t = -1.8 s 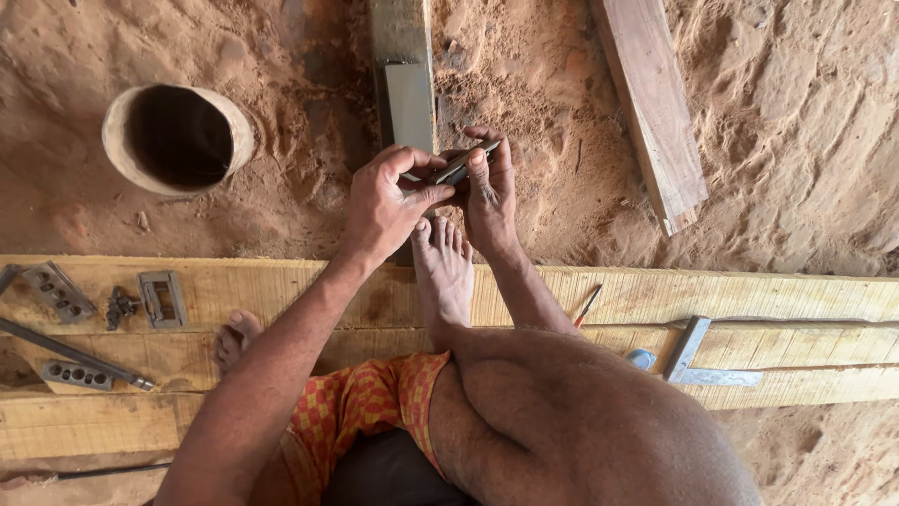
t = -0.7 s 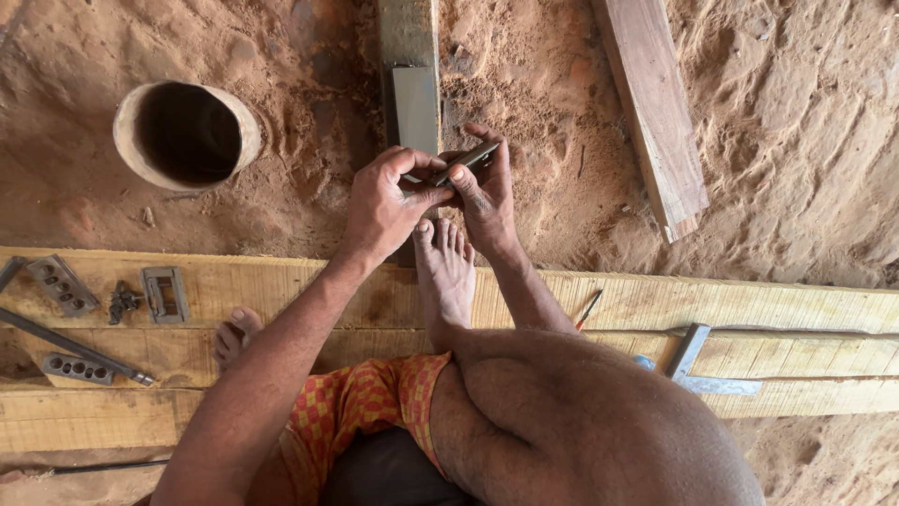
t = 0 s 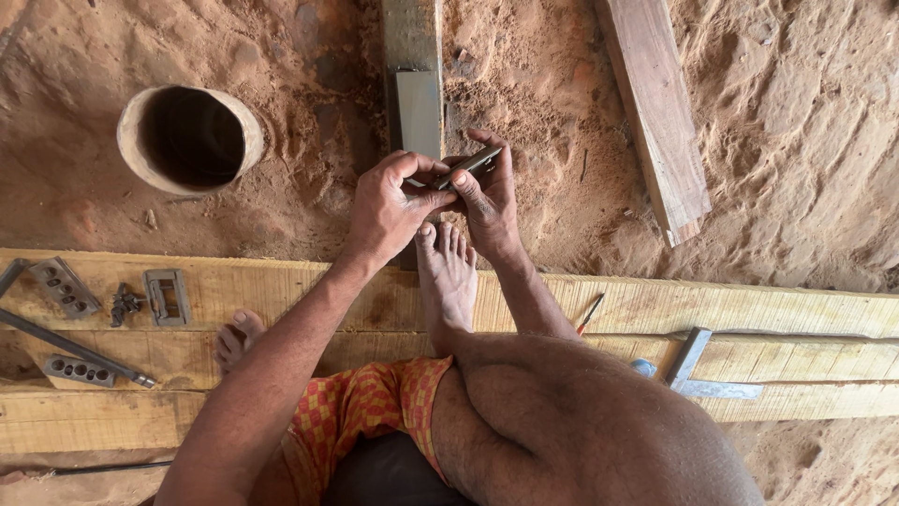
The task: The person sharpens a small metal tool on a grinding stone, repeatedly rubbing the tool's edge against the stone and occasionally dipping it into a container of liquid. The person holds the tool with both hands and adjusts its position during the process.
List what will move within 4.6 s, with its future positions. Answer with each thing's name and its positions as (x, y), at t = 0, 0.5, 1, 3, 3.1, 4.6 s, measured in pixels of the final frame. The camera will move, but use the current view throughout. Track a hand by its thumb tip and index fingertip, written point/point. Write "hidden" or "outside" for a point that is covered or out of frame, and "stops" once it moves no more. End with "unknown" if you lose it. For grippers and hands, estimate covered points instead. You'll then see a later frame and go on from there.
cream cylindrical water container: (190, 139) (190, 139) (190, 139) (190, 139) (190, 139) (372, 141)
right hand: (460, 174)/(475, 132) (476, 164)/(475, 135) (507, 152)/(480, 146) (466, 203)/(483, 153) (468, 206)/(485, 155) (468, 173)/(483, 128)

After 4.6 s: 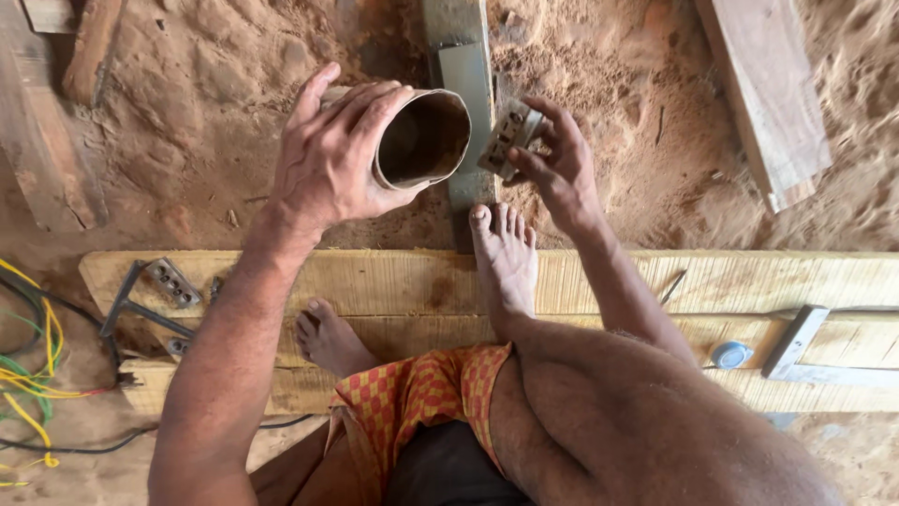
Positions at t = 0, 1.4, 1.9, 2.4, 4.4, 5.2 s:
metal planer blade in perforated holder: (511, 138) (471, 142) (471, 140) (471, 141) (545, 64) (534, 98)
cream cylindrical water container: (400, 138) (417, 108) (418, 110) (415, 111) hidden (254, 147)
left hand: (424, 175)/(405, 89) (422, 154)/(422, 56) (416, 164)/(428, 64) (415, 166)/(435, 67) unknown
right hand: (513, 152)/(528, 100) (475, 153)/(482, 98) (473, 153)/(478, 97) (473, 152)/(477, 97) (540, 83)/(597, 25) (535, 116)/(551, 88)

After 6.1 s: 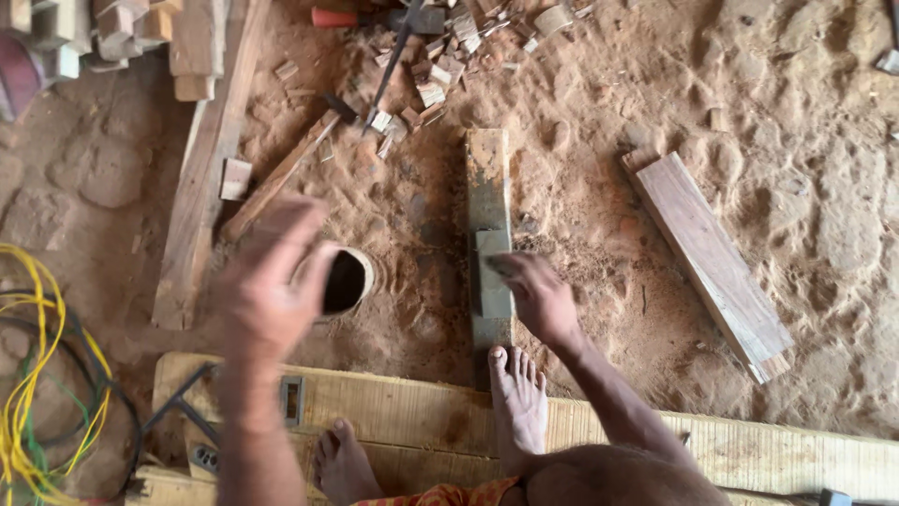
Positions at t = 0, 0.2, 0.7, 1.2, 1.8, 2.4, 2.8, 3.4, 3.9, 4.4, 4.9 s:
metal planer blade in perforated holder: (503, 264) (518, 273) (528, 271) (528, 266) (526, 263) (523, 267) (519, 264) (524, 260) (518, 301) (515, 306) (510, 307)
left hand: (333, 245)/(321, 212) (456, 278)/(456, 249) (549, 331)/(518, 269) (560, 335)/(520, 272) (558, 333)/(516, 271) (585, 325)/(529, 271) (578, 323)/(524, 271) (577, 337)/(524, 271) (577, 378)/(521, 296) (571, 380)/(517, 302) (560, 388)/(514, 305)
right hand: (506, 279)/(506, 265) (515, 283)/(528, 252) (532, 281)/(532, 257) (530, 263)/(529, 254) (531, 262)/(528, 250) (533, 249)/(529, 239) (530, 249)/(529, 242) (538, 242)/(537, 242) (543, 284)/(540, 276) (533, 283)/(532, 272) (521, 277)/(520, 277)

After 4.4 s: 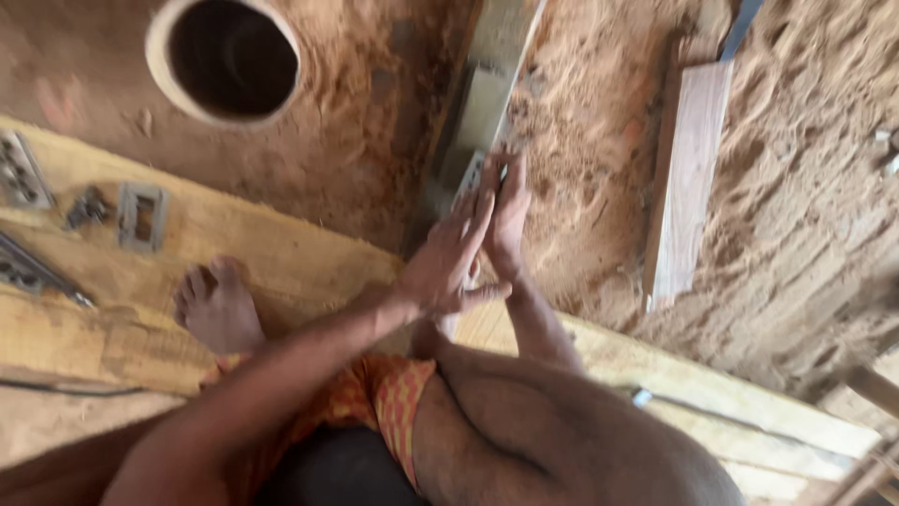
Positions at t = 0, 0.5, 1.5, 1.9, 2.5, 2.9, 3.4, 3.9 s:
metal planer blade in perforated holder: (479, 179) (475, 180) (473, 185) (505, 123) (474, 179) (504, 108) (502, 103) (504, 90)
left hand: (515, 281)/(494, 182) (504, 287)/(487, 184) (502, 287)/(485, 181) (524, 243)/(507, 138) (504, 283)/(486, 178) (525, 229)/(509, 122) (529, 222)/(510, 114) (530, 208)/(512, 95)
right hand: (503, 157)/(504, 140) (497, 146)/(492, 144) (497, 147)/(491, 145) (525, 101)/(520, 94) (495, 141)/(492, 137) (518, 98)/(523, 83) (512, 78)/(521, 71) (517, 63)/(525, 51)

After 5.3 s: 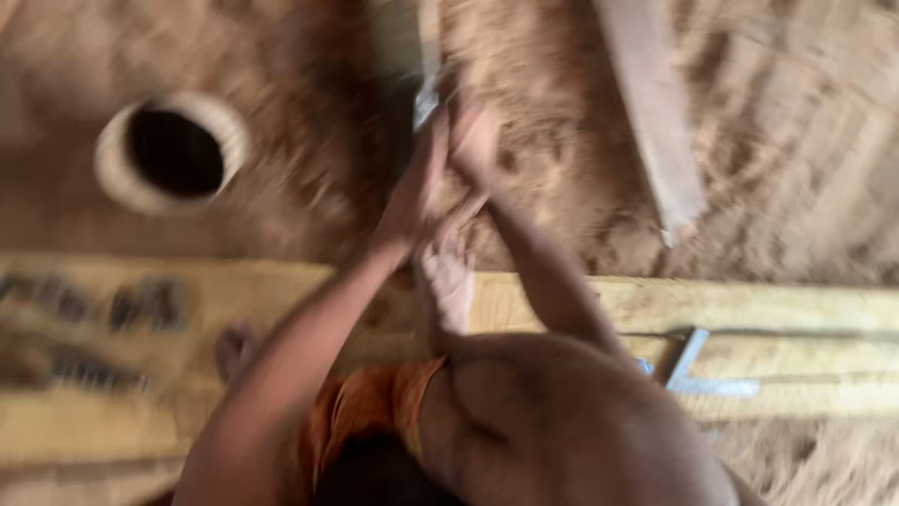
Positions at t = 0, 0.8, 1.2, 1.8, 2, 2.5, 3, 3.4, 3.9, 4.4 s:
metal planer blade in perforated holder: (427, 104) (436, 156) (446, 75) (445, 100) (434, 164) (434, 173) (434, 175) (432, 118) (425, 110) (422, 96)
left hand: (487, 204)/(441, 111) (496, 231)/(443, 141) (509, 181)/(455, 85) (508, 203)/(456, 107) (492, 254)/(440, 164) (485, 263)/(435, 175) (488, 265)/(436, 174) (491, 218)/(437, 122) (485, 209)/(426, 116) (488, 195)/(426, 106)
right hand: (443, 88)/(452, 51) (443, 125)/(448, 112) (455, 58)/(457, 52) (451, 80)/(450, 74) (446, 129)/(448, 123) (443, 136)/(447, 129) (439, 136)/(452, 106) (441, 96)/(448, 78) (427, 92)/(436, 78) (423, 85)/(443, 36)

